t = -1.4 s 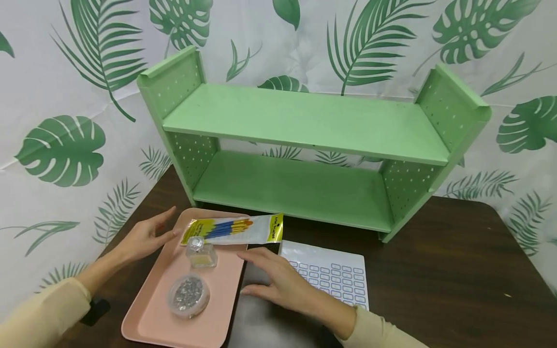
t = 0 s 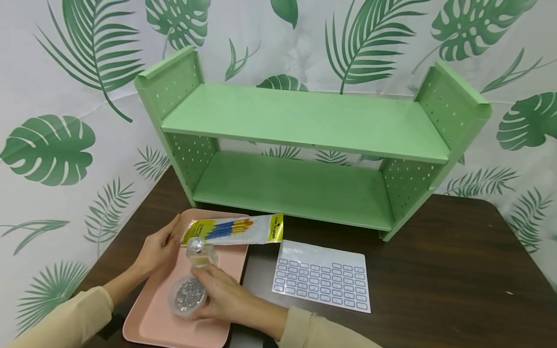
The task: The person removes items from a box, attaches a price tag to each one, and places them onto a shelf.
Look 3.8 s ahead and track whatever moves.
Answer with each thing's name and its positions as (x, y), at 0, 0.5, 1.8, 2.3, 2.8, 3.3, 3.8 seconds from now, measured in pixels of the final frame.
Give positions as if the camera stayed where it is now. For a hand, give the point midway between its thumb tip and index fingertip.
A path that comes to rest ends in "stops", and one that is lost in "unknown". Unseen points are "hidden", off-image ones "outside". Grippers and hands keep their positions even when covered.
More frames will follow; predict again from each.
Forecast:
round clear container of silver bits: (188, 297) (187, 297) (263, 280) (315, 310) (328, 318) (333, 316) (334, 315)
right hand: (194, 293) (193, 294) (269, 280) (320, 307) (333, 316) (337, 315) (346, 297)

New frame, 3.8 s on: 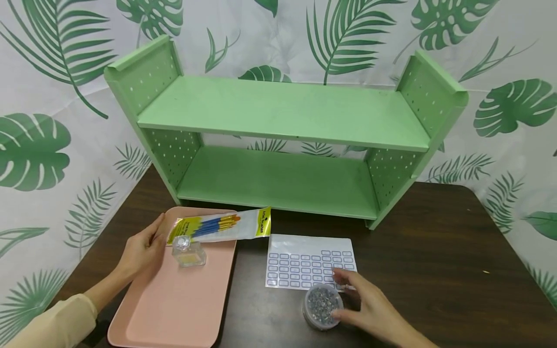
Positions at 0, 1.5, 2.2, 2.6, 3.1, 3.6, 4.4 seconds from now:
sheet of blue-bordered price labels: (312, 263) (312, 263) (316, 262) (317, 261) (318, 261) (319, 260) (322, 257)
left hand: (165, 225) (166, 225) (145, 215) (182, 205) (271, 254) (277, 243) (286, 235)
right hand: (334, 287) (351, 242) (354, 241) (355, 241) (357, 241) (360, 241) (365, 238)

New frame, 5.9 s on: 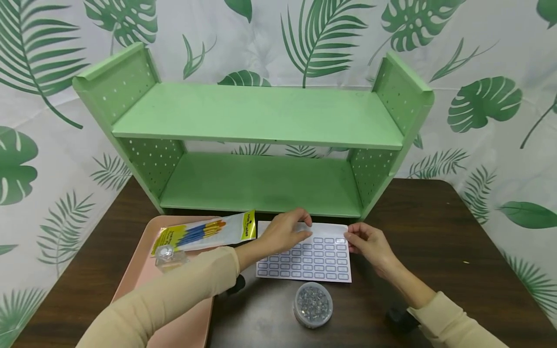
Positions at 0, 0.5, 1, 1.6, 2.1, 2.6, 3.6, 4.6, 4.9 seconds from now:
left hand: (313, 229) (313, 235) (312, 237) (312, 236) (311, 236) stops

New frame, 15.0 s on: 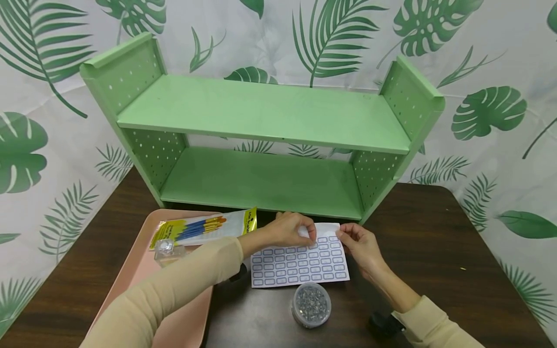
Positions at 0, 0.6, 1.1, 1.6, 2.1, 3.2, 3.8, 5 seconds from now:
small white price label: (312, 242) (313, 241) (313, 241) (313, 241) (312, 241) (311, 232) (301, 228) (293, 238)
left hand: (315, 243) (315, 242) (315, 243) (315, 243) (314, 244) (313, 231) (303, 228) (297, 239)

